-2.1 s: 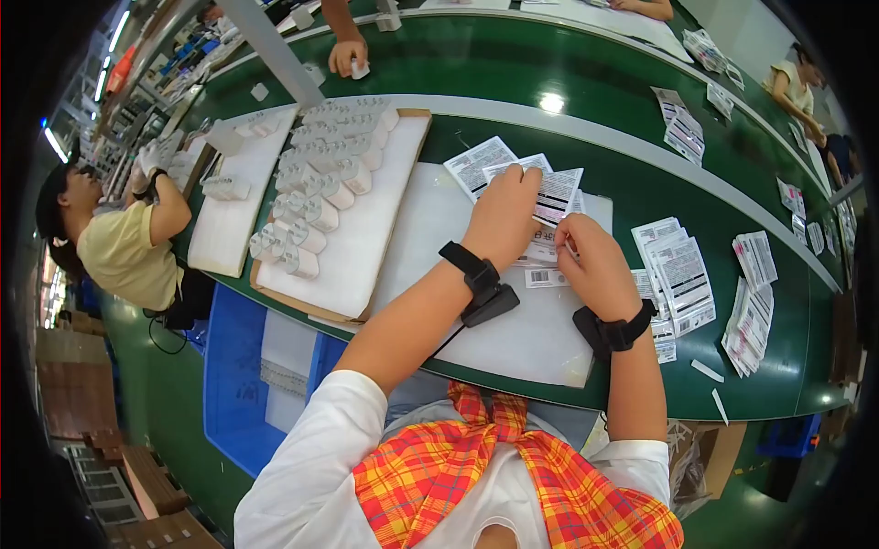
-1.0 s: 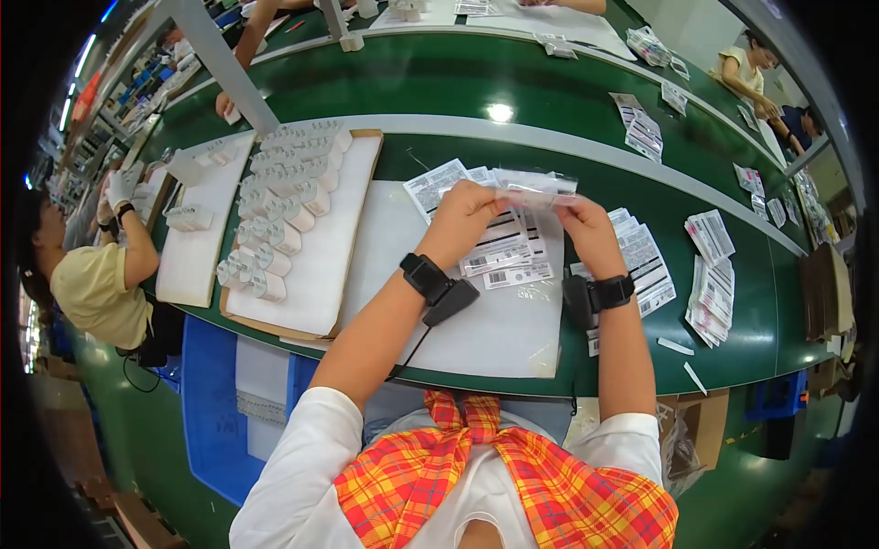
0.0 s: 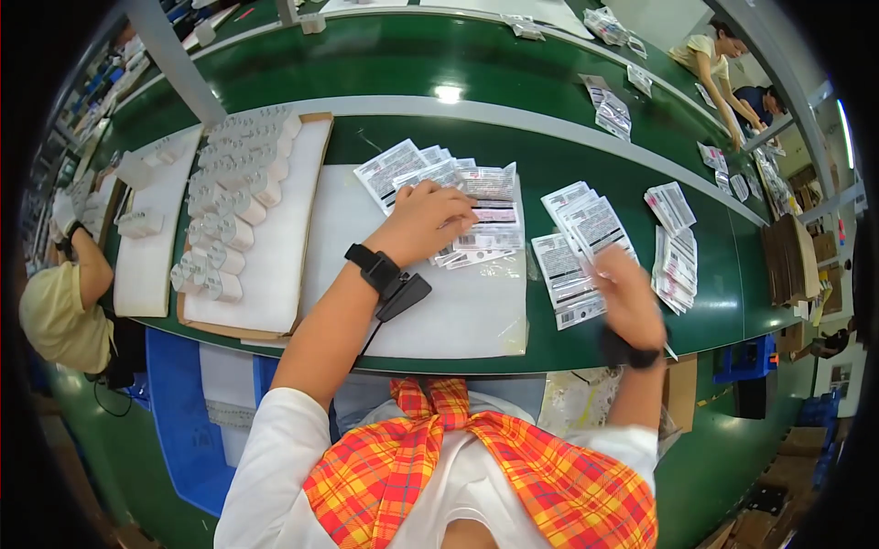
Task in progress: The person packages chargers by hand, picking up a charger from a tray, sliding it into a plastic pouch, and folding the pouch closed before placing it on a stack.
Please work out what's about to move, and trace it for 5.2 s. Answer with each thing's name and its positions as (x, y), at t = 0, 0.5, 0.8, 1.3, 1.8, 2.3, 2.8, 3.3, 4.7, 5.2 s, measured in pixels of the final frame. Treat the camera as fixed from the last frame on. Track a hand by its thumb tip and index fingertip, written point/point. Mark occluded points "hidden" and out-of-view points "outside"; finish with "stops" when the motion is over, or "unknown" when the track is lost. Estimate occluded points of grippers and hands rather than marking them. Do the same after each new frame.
printed plastic pouch: (488, 195) (492, 203) (498, 210) (542, 93) (577, 95) stops
printed plastic pouch: hidden hidden hidden (465, 183) (458, 198) (462, 185) (461, 201) (447, 193) (485, 175) (494, 204)
white USB charger: (224, 287) (224, 287) (224, 287) (224, 287) (224, 287) (224, 287) (210, 298) (549, 173) (478, 214) (490, 196)
left hand: (462, 233)/(468, 218) (473, 234)/(475, 219) (464, 236)/(466, 216) (454, 201)/(471, 176) (474, 223)/(480, 186) (505, 236)/(504, 201) (489, 222)/(493, 201) (479, 218)/(476, 203) (469, 183)/(470, 184) (461, 210)/(464, 207)
right hand: (597, 276)/(595, 275) (584, 269)/(598, 232) (534, 216)/(540, 173) (531, 139)/(529, 115) (500, 286)/(484, 265) (246, 294)/(221, 267) (225, 305)/(207, 285) (537, 186)/(546, 155) (504, 191)/(507, 180) (525, 223)/(518, 213)

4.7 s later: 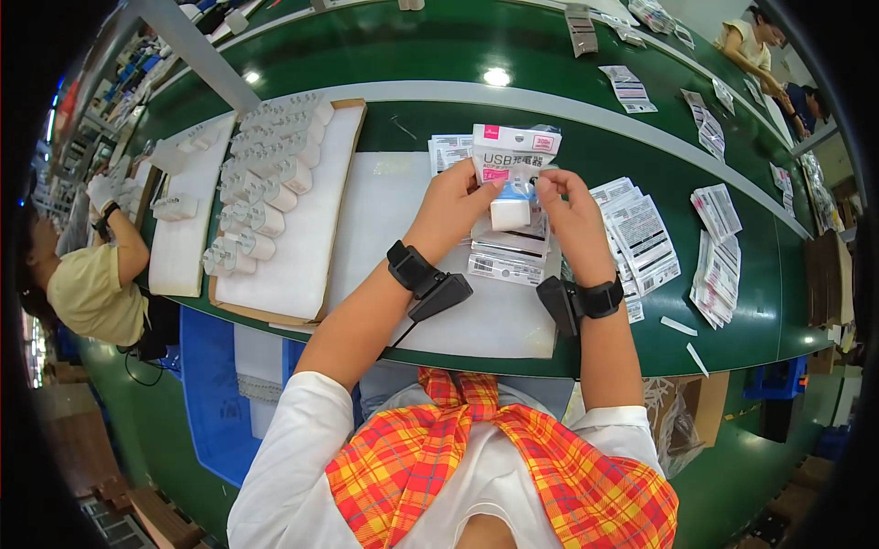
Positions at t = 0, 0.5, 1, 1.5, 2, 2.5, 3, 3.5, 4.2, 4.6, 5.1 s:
printed plastic pouch: (514, 172) (521, 192) (523, 192) (522, 194) (523, 208) (522, 210) (562, 203) (594, 41) stops
printed plastic pouch: hidden hidden hidden hidden hidden hidden (508, 228) (516, 226) (521, 259) (504, 225) (488, 194)
white USB charger: (510, 210) (522, 191) hidden hidden hidden hidden hidden hidden hidden hidden hidden
white USB charger: hidden hidden hidden hidden (296, 177) (296, 177) (296, 177) (296, 177) (296, 177) (297, 175) (608, 168)
left hand: (500, 178)/(502, 178) (493, 205)/(497, 202) (494, 244)/(513, 222) (491, 246)/(510, 225) (498, 253)/(511, 228) (494, 243)/(496, 225) (477, 222)/(486, 217) (506, 234)/(527, 214) (537, 270)/(531, 195) (506, 223)/(510, 204) (508, 245)/(519, 212)
right hand: (536, 186)/(541, 175) (558, 221)/(552, 210) (515, 262)/(511, 251) (515, 252)/(511, 253) (727, 368)/(727, 363) (555, 240)/(564, 216) (560, 170)/(550, 125) (528, 260)/(509, 235) (346, 207)/(312, 177) (308, 182)/(295, 160) (606, 163)/(608, 132)

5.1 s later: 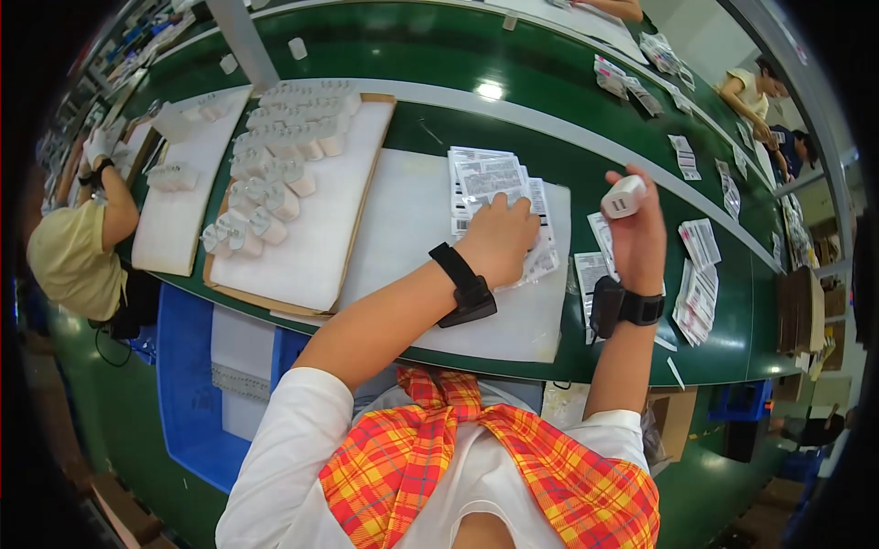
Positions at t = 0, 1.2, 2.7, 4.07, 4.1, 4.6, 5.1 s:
printed plastic pouch: (503, 206) (513, 224) (551, 181) (537, 225) (539, 224) (542, 219) (594, 113)
white USB charger: (624, 198) (535, 238) (538, 217) hidden hidden hidden hidden
left hand: (517, 256)/(529, 227) (511, 228)/(524, 194) (531, 169)/(536, 171) (511, 248)/(521, 229) (513, 247)/(521, 227) (506, 238)/(506, 221) (490, 200)/(501, 191)
right hand: (623, 194)/(624, 166) (539, 262)/(549, 221) (578, 190)/(563, 185) (699, 391)/(704, 386) (698, 390)/(705, 384) (567, 231)/(577, 173) (547, 186)/(539, 158)

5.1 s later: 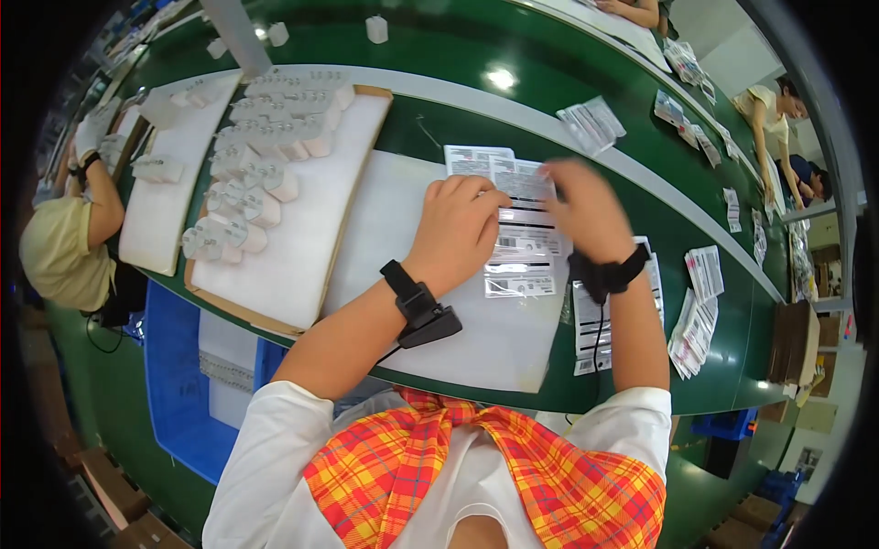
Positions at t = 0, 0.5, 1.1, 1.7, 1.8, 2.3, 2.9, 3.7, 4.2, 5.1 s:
printed plastic pouch: (522, 206) (519, 242) (484, 218) (489, 213) (501, 215) (499, 208) (508, 206) (543, 207) (536, 221) (528, 232)
white USB charger: (376, 29) (376, 29) (406, 30) (569, 180) (574, 225) (524, 254) (527, 249) (532, 241) hidden hidden
left hand: (490, 216)/(502, 207) (519, 241)/(527, 207) (545, 279)/(549, 240) (503, 243)/(513, 233) (505, 243)/(517, 225) (499, 229)/(508, 198) (467, 204)/(493, 162) (505, 191)/(512, 193) (502, 248)/(520, 238) (500, 266)/(512, 244)
right hand: (554, 202)/(548, 170) (529, 305)/(519, 282) (410, 36)/(435, 14) (562, 204)/(583, 150) (553, 243)/(583, 195) (512, 273)/(525, 235) (517, 251)/(519, 241) (560, 218)/(544, 217) (519, 265)/(519, 254) (684, 426)/(689, 418)

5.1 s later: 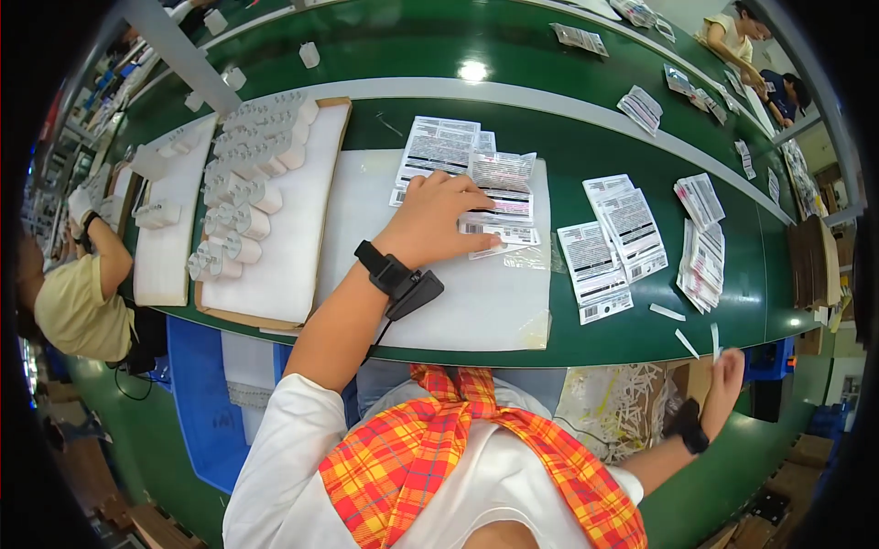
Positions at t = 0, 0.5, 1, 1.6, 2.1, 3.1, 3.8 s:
printed plastic pouch: (500, 192) (506, 188) (541, 140) (590, 46) stops
printed plastic pouch: (437, 155) (437, 155) (457, 179) (460, 168) (464, 171) (456, 182) (470, 177)
white USB charger: (309, 55) (309, 55) (309, 55) (309, 55) (309, 55) (366, 50) (486, 217)
thin white backing strip: (716, 340) (673, 317) hidden hidden hidden hidden hidden
left hand: (481, 231)/(489, 208) (483, 218)/(486, 204) (454, 183)/(466, 172) (436, 181)/(452, 167) (433, 187)/(450, 171) (484, 190)/(483, 164) (480, 195)/(488, 168)
right hand: (714, 364)/(718, 355) (529, 205)/(550, 188) (555, 121)/(546, 86) (463, 205)/(454, 188) (487, 242)/(466, 223) (360, 49)/(373, 36) (510, 238)/(500, 185)

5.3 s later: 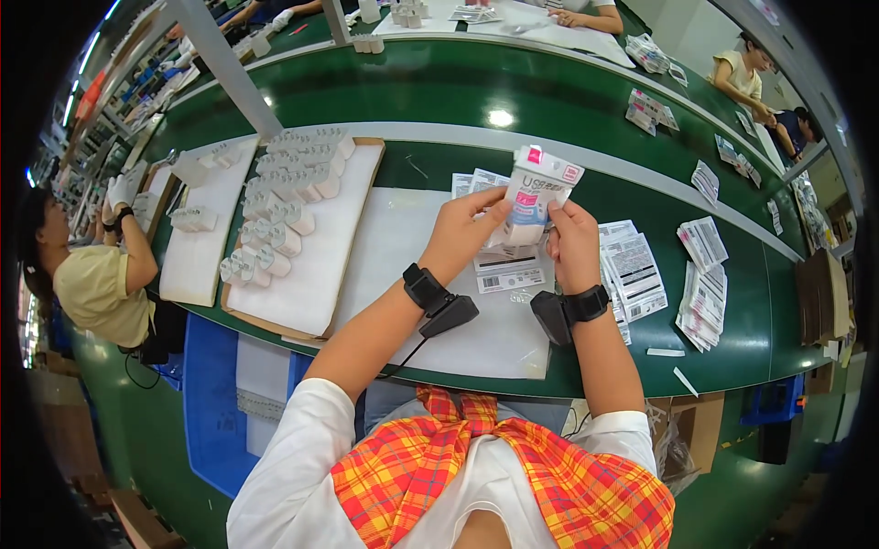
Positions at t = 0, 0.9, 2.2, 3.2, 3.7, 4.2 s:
printed plastic pouch: (534, 195) (518, 238) (523, 247) (548, 104) stops
printed plastic pouch: hidden (485, 197) (485, 197) (492, 227) (495, 220) hidden
left hand: (504, 199)/(508, 198) (493, 261)/(511, 252) (498, 269)/(500, 257) (464, 235)/(477, 211) (488, 244)/(493, 204) (512, 231)/(505, 205)
right hand: (551, 201)/(538, 205) (520, 288)/(513, 276) (681, 377)/(693, 358) (518, 216)/(509, 193) (525, 303)/(500, 278) (315, 223)/(303, 199)

